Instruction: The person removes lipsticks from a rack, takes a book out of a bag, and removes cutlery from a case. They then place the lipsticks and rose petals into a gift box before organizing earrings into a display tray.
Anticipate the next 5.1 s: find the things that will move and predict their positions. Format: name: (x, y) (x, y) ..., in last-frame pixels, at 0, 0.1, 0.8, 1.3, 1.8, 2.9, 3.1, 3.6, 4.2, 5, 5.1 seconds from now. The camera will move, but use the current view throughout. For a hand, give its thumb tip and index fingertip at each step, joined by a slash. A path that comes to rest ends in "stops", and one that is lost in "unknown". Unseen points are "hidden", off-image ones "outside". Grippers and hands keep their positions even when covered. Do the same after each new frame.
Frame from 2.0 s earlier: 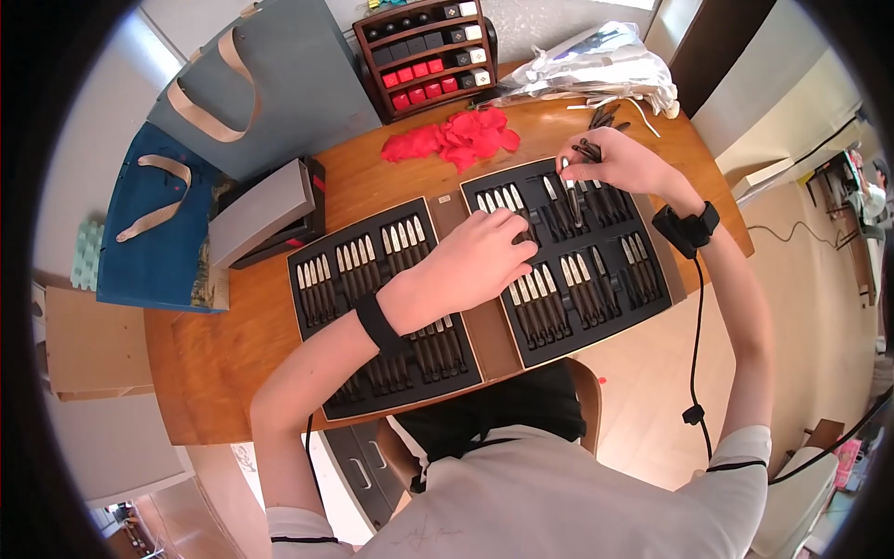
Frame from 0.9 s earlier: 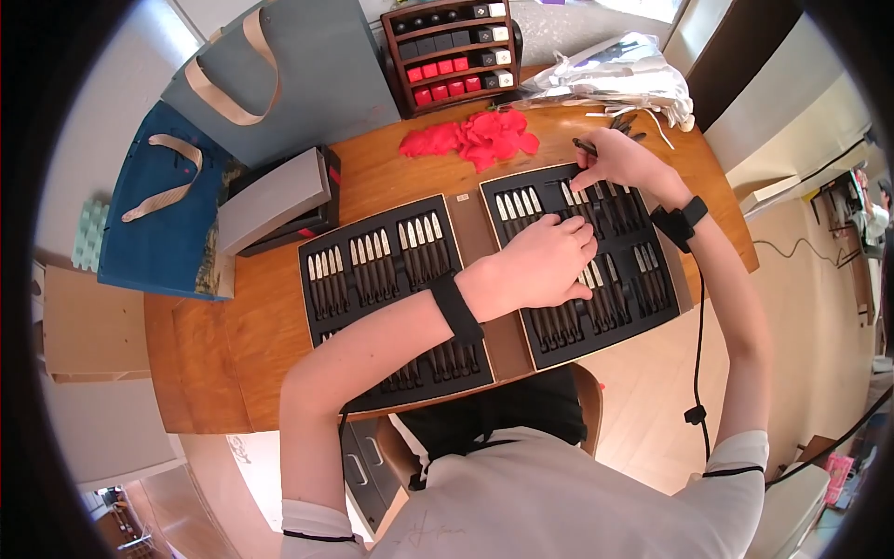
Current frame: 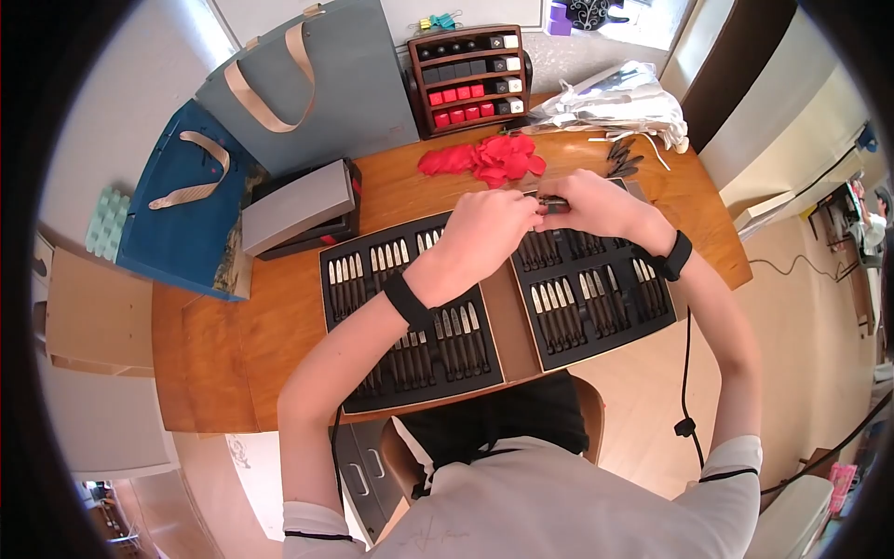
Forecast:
bunch of dark pen-like tools: (553, 205) (549, 207) (602, 176) (608, 153) (592, 190) (572, 174) hidden hidden hidden hidden hidden
dark pen-like tool with silver tip: hidden hidden (540, 189) (572, 186) (576, 228) (573, 226) hidden hidden hidden hidden hidden
dark pen-like tool with silver tip: hidden hidden hidden hidden hidden hidden (560, 198) (545, 211) (558, 197) (570, 230) (568, 232)
left hand: (538, 225)/(531, 213) (537, 221)/(527, 211) (521, 208)/(500, 209) (561, 245)/(549, 232) (538, 289)/(546, 260) (570, 291)/(565, 268) (539, 229)/(530, 217) (524, 223)/(508, 220) (546, 222)/(528, 221) (539, 277)/(540, 259) (545, 280)/(550, 258)
right hand: (541, 225)/(549, 205) (533, 228)/(538, 207) (576, 185)/(578, 183) (577, 171)/(578, 173) (571, 210)/(570, 201) (562, 208)/(583, 185) (560, 220)/(576, 202) (552, 228)/(544, 201) (570, 182)/(568, 190) (563, 209)/(558, 208) (561, 215)/(556, 211)

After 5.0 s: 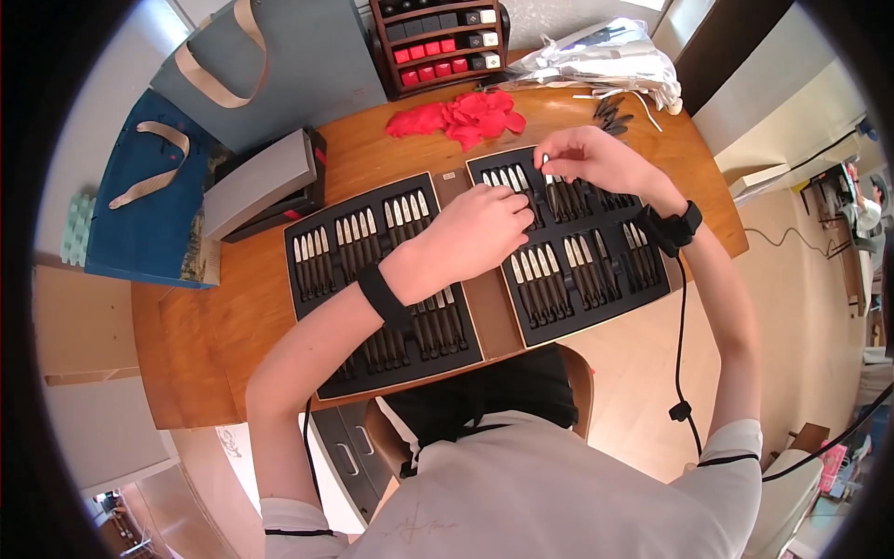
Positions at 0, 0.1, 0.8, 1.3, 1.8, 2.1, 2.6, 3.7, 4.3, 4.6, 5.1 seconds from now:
bunch of dark pen-like tools: (610, 116) (610, 116) (610, 116) (610, 116) (610, 116) (592, 104) (572, 101) (467, 159) (519, 155) (548, 134) (630, 88)
dark pen-like tool with silver tip: hidden hidden hidden hidden hidden hidden hidden hidden hidden (522, 149) (553, 153)
left hand: (519, 244)/(520, 224) (526, 247)/(532, 223) (548, 264)/(550, 215) (553, 253)/(550, 217) (554, 254)/(550, 219) (552, 253)/(549, 217) (549, 258)/(551, 218) (473, 174)/(470, 147) (502, 168)/(500, 152) (503, 157)/(503, 143) (528, 155)/(532, 145)
right hand: (545, 169)/(540, 167) (543, 175)/(537, 171) (538, 174)/(542, 155) (570, 144)/(565, 133) (632, 143)/(596, 102) (608, 120)/(598, 99) (587, 118)/(592, 107) (482, 171)/(490, 144) (521, 171)/(531, 152) (548, 154)/(548, 136) (601, 97)/(588, 84)

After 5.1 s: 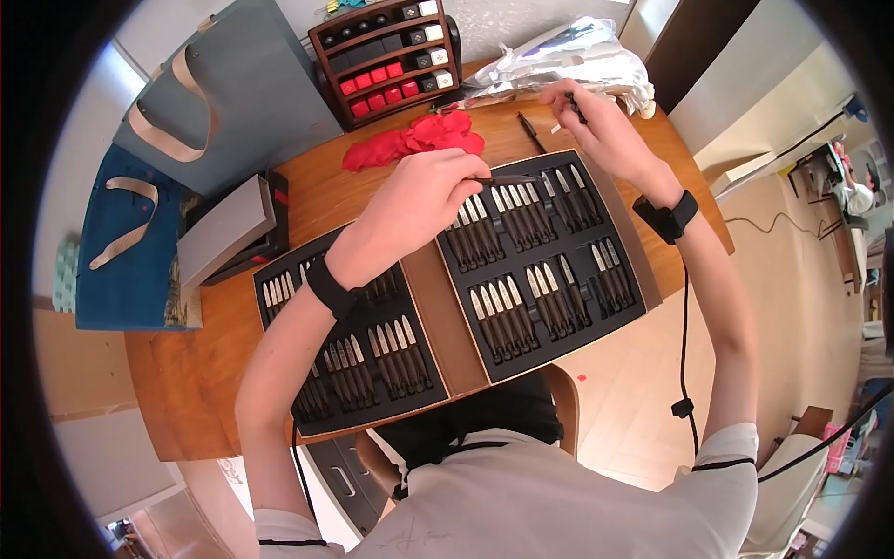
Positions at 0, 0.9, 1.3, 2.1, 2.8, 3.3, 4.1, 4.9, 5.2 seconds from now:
bunch of dark pen-like tools: (574, 108) (594, 137) (631, 151) (601, 164) (571, 143) (503, 199) (564, 168) (622, 170) (594, 174)
dark pen-like tool with silver tip: (506, 180) (534, 165) (584, 193) (573, 187) (573, 193) hidden hidden hidden hidden
dark pen-like tool with silver tip: hidden hidden hidden hidden hidden hidden (506, 158) (567, 197) (560, 196)
left hand: (478, 186)/(482, 174) (528, 174)/(529, 160) (535, 257)/(532, 245) (582, 284)/(583, 231) (581, 286)/(584, 235) (514, 189)/(504, 170) (478, 176)/(464, 172) (535, 266)/(538, 249) (570, 287)/(569, 242)
right hand: (558, 110)/(543, 97) (545, 173)/(534, 167) (577, 174)/(581, 162) (573, 186)/(568, 168) (570, 179)/(582, 155) (535, 203)/(545, 186) (531, 150)/(547, 161) (563, 182)/(559, 173) (558, 189)/(555, 172)

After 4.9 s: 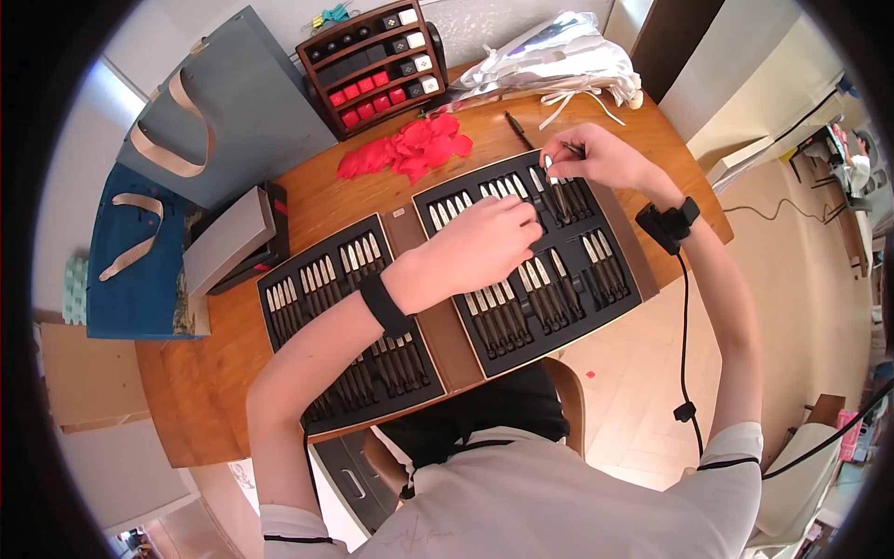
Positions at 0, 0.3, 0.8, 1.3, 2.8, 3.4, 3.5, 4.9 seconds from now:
bunch of dark pen-like tools: (576, 150) (564, 157) (555, 135) (538, 121) (574, 158) (614, 192) (617, 195) (594, 209)
dark pen-like tool with silver tip: (518, 130) (518, 130) (518, 130) (518, 130) (528, 212) (596, 257) (602, 262) (597, 270)
left hand: (526, 260)/(528, 243) (562, 280)/(560, 235) (551, 290)/(556, 236) (495, 299)/(491, 271) (457, 279)/(453, 259) (485, 285)/(480, 271) (485, 286)/(482, 270) (577, 359)/(589, 298)
right hand: (549, 176)/(546, 168) (546, 183)/(542, 167) (545, 176)/(564, 144) (535, 165)/(554, 143) (544, 190)/(544, 190) (589, 224)/(596, 223) (594, 228)/(600, 225) (583, 248)/(603, 220)

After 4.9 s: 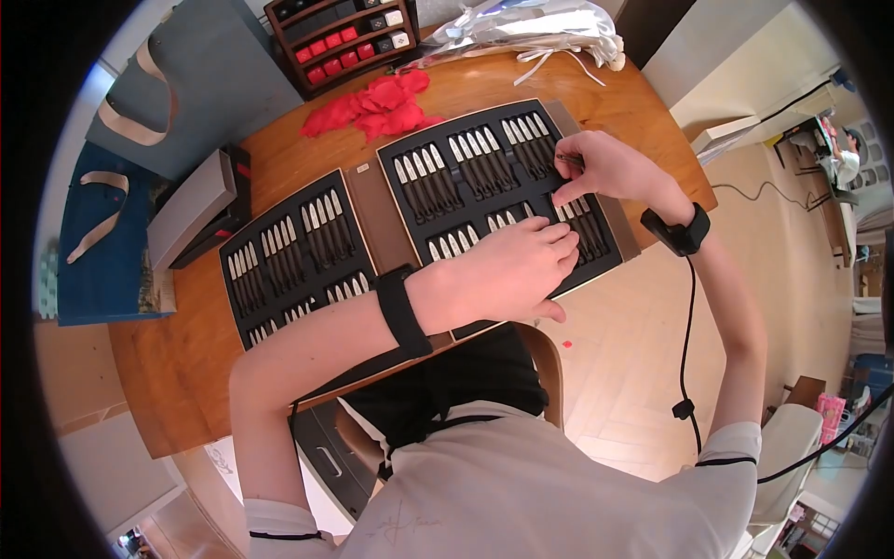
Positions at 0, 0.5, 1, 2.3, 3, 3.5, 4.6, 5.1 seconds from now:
bunch of dark pen-like tools: (573, 162) (541, 162) (490, 170) hidden hidden hidden hidden hidden
dark pen-like tool with silver tip: hidden hidden (462, 173) (556, 229) (551, 227) (551, 235) stops
dark pen-like tool with silver tip: hidden hidden hidden hidden hidden hidden (491, 180) (538, 233)
left hand: (555, 320)/(567, 255) (519, 221)/(511, 189) (448, 184)/(436, 179) (527, 308)/(552, 268) (531, 309)/(557, 256) (478, 177)/(474, 165) (468, 225)/(457, 217) (488, 287)/(483, 270)
right hand: (560, 203)/(582, 175) (541, 200)/(552, 173) (487, 208)/(492, 182) (552, 217)/(550, 205) (544, 203)/(554, 166) (481, 196)/(438, 108) (482, 146)/(475, 146) (524, 202)/(521, 199)

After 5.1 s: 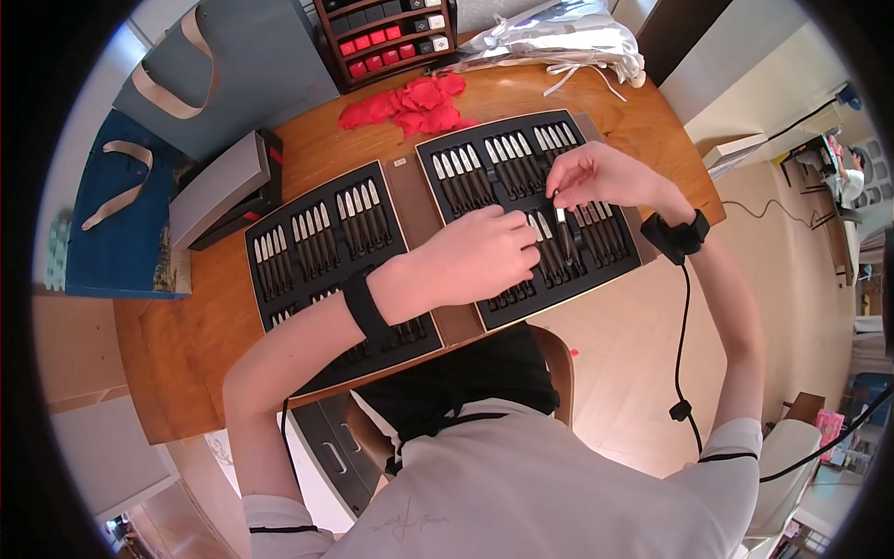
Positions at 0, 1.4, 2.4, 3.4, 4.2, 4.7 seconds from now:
brown folding case with black slotted trays: (437, 253) (437, 253) (437, 253) (432, 252) (326, 222) (297, 276)
left hand: (521, 281)/(517, 264) (539, 315)/(560, 271) (254, 261)/(245, 232) (250, 285)/(259, 274) (216, 221)/(240, 155) (156, 282)/(214, 261)
right hand: (557, 203)/(555, 201) (553, 220)/(552, 201) (598, 149)/(606, 136) (622, 153)/(611, 166) (290, 110)/(279, 156) (256, 329)/(222, 294)

